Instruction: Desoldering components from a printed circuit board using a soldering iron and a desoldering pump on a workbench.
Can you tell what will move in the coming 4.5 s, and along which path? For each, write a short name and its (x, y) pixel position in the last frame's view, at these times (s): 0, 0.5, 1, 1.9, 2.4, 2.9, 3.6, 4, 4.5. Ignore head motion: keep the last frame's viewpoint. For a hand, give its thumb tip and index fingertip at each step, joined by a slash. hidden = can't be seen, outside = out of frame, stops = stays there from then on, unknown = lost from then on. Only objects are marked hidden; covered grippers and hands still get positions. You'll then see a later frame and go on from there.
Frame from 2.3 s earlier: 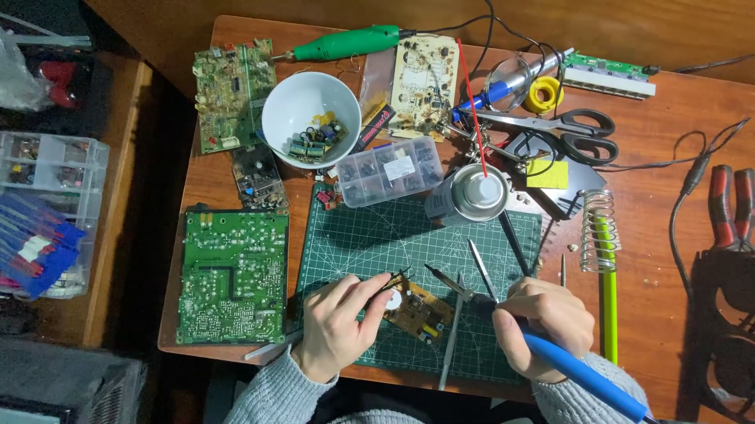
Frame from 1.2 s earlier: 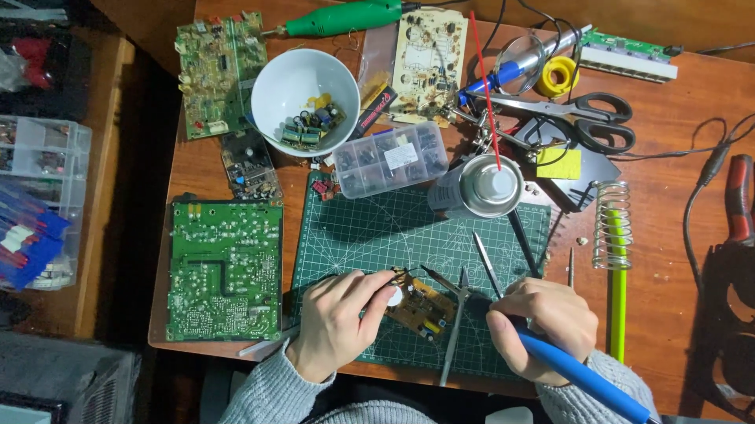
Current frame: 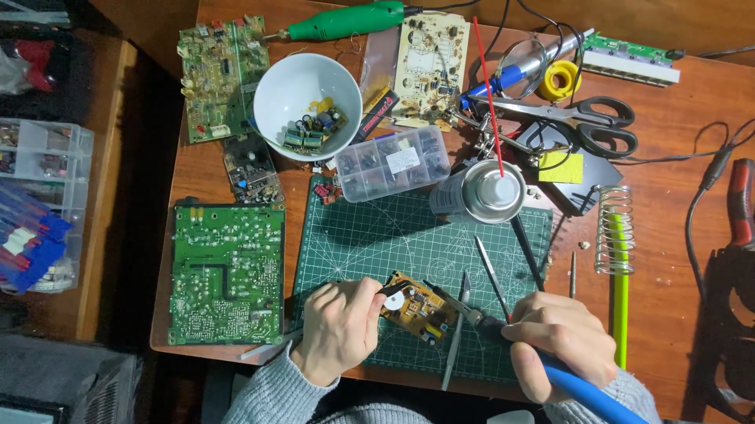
blue-handled soldering iron: (537, 359) (540, 369) (545, 365) (549, 376) (552, 374) (547, 369) stops
left hand: (381, 295)/(376, 298) (382, 298)/(382, 296) (376, 294)/(382, 281) (372, 299)/(376, 298) (383, 300)/(385, 282) (383, 299)/(381, 285) (363, 291)/(375, 282) (394, 299)/(391, 288) (379, 305)/(389, 284)
right hand: (515, 341)/(505, 337) (513, 350)/(504, 348) (518, 342)/(507, 339) (532, 359)/(522, 348) (521, 347)/(514, 343) (510, 339)/(505, 338) (503, 340)/(494, 331) stops

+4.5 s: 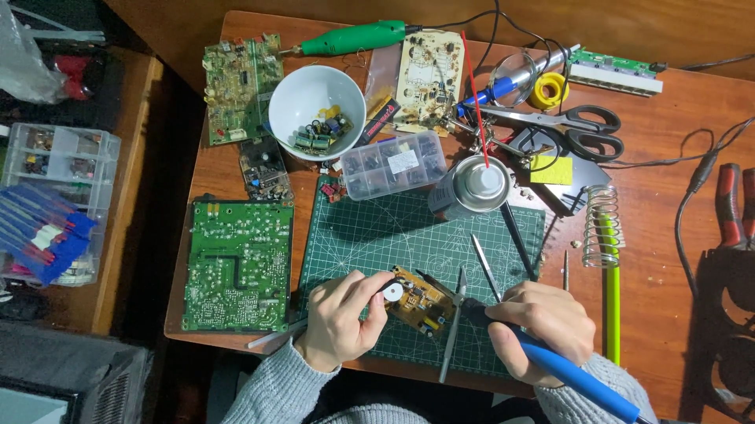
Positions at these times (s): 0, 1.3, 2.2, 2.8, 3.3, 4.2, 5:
blue-handled soldering iron: (530, 347) (515, 335) (530, 348) stops
small brown circuit board with white disc: (418, 303) (417, 301) (417, 304) (409, 297) (407, 290) (406, 291) (404, 282)
left hand: (380, 293)/(389, 275) (388, 302)/(387, 286) (409, 303)/(396, 281) (393, 285)/(380, 280) (393, 278)/(383, 275) (389, 279)/(380, 274) (395, 281)/(385, 269)

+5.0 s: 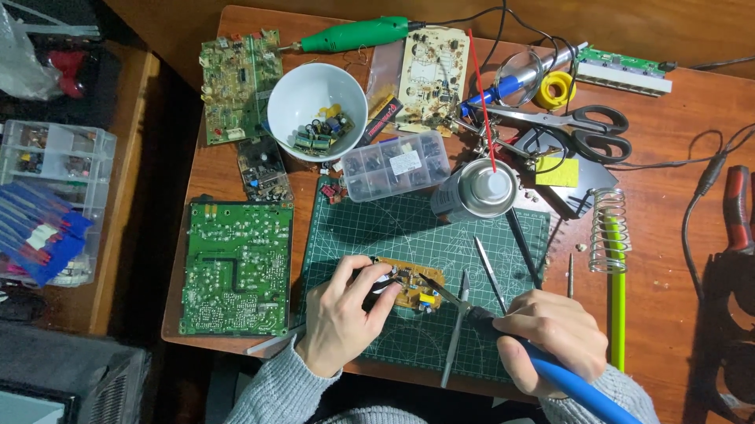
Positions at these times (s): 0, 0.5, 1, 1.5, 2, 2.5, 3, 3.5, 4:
blue-handled soldering iron: (532, 356) (527, 350) (521, 343) (524, 345) stops
right hand: (503, 335)/(497, 329) (498, 333)/(494, 326) (490, 324)/(487, 320) (492, 326)/(490, 322) (491, 320)/(489, 316) (491, 321)/(489, 316) (493, 322)/(491, 319) (497, 324)/(492, 320) (498, 326)/(494, 321)

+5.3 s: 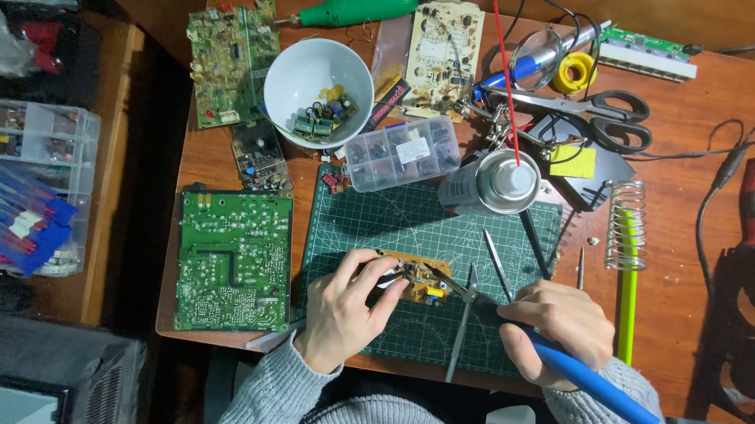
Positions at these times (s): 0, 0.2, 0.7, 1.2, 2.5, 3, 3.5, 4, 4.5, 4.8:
blue-handled soldering iron: (539, 345) (541, 347) (545, 351) (546, 353) (553, 359) (564, 366) (570, 362) (582, 364) (579, 369) (578, 368)
black tweezers: (387, 278) (386, 277) (387, 277) (388, 279) (385, 285) (383, 285) (382, 282) (384, 308) (384, 315) (391, 321)
left hand: (404, 279)/(393, 266) (404, 279)/(393, 266) (404, 278)/(394, 267) (405, 278)/(394, 268) (403, 282)/(391, 273) (400, 279)/(388, 272) (416, 292)/(393, 263) (393, 308)/(392, 264) (396, 292)/(401, 277) (394, 339)/(392, 309)
right hand: (505, 323)/(500, 317) (506, 324)/(502, 318) (507, 327)/(503, 321) (506, 328)/(502, 322) (517, 335)/(509, 329) (534, 340)/(520, 331) (546, 338)/(532, 330) (596, 364)/(565, 340) (588, 367)/(559, 341) (583, 366)/(557, 343)

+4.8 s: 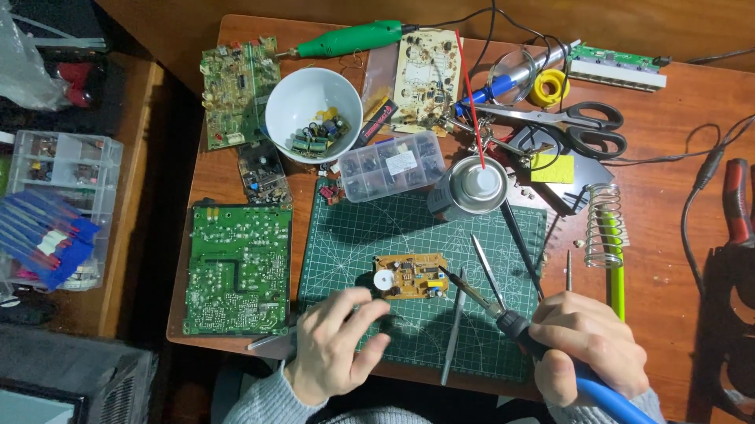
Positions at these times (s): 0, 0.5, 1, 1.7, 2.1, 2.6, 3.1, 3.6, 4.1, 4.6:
blue-handled soldering iron: (549, 353) (546, 355) (544, 356) (537, 346) (536, 341) (531, 344) (529, 343) (532, 348) stops
black tweezers: (382, 320) (392, 325) (391, 331) (381, 286) (382, 281) (384, 284) (385, 287) (371, 335) (372, 334) (377, 317)
left hand: (383, 335)/(385, 310) (393, 326)/(392, 315) (384, 327)/(395, 329) (395, 274)/(399, 275) (398, 275)/(404, 272) (400, 276)/(408, 274) (402, 280)/(407, 280) (393, 326)/(394, 325) (386, 323)/(395, 324) (392, 308)/(396, 308)
right hand: (550, 350)/(532, 332) (542, 352)/(525, 335) (538, 350)/(523, 334) (520, 327)/(510, 322) (511, 314)/(502, 317) (499, 311)/(494, 323) (500, 312)/(493, 324) (503, 318)/(499, 330) stops

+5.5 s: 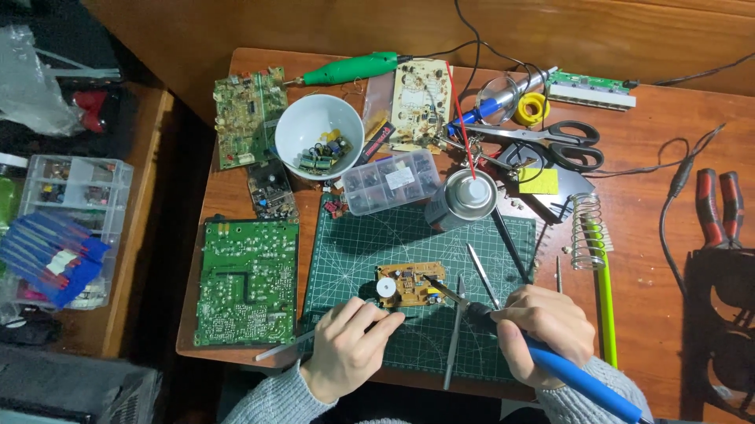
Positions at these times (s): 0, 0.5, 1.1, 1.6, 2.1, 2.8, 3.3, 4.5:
blue-handled soldering iron: (532, 347) (522, 339) (525, 338) (523, 339) (520, 336) (516, 329) (514, 331) (516, 336)
black tweezers: (377, 322) (376, 318) (369, 313) (381, 289) stops
left hand: (384, 313)/(398, 317) (380, 312)/(400, 312) (389, 299)/(399, 302) (397, 282)/(404, 282) stops
right hand: (501, 318)/(498, 329) (490, 306)/(490, 320) (494, 306)/(492, 320) (492, 302)/(494, 323) (487, 300)/(493, 322) stops

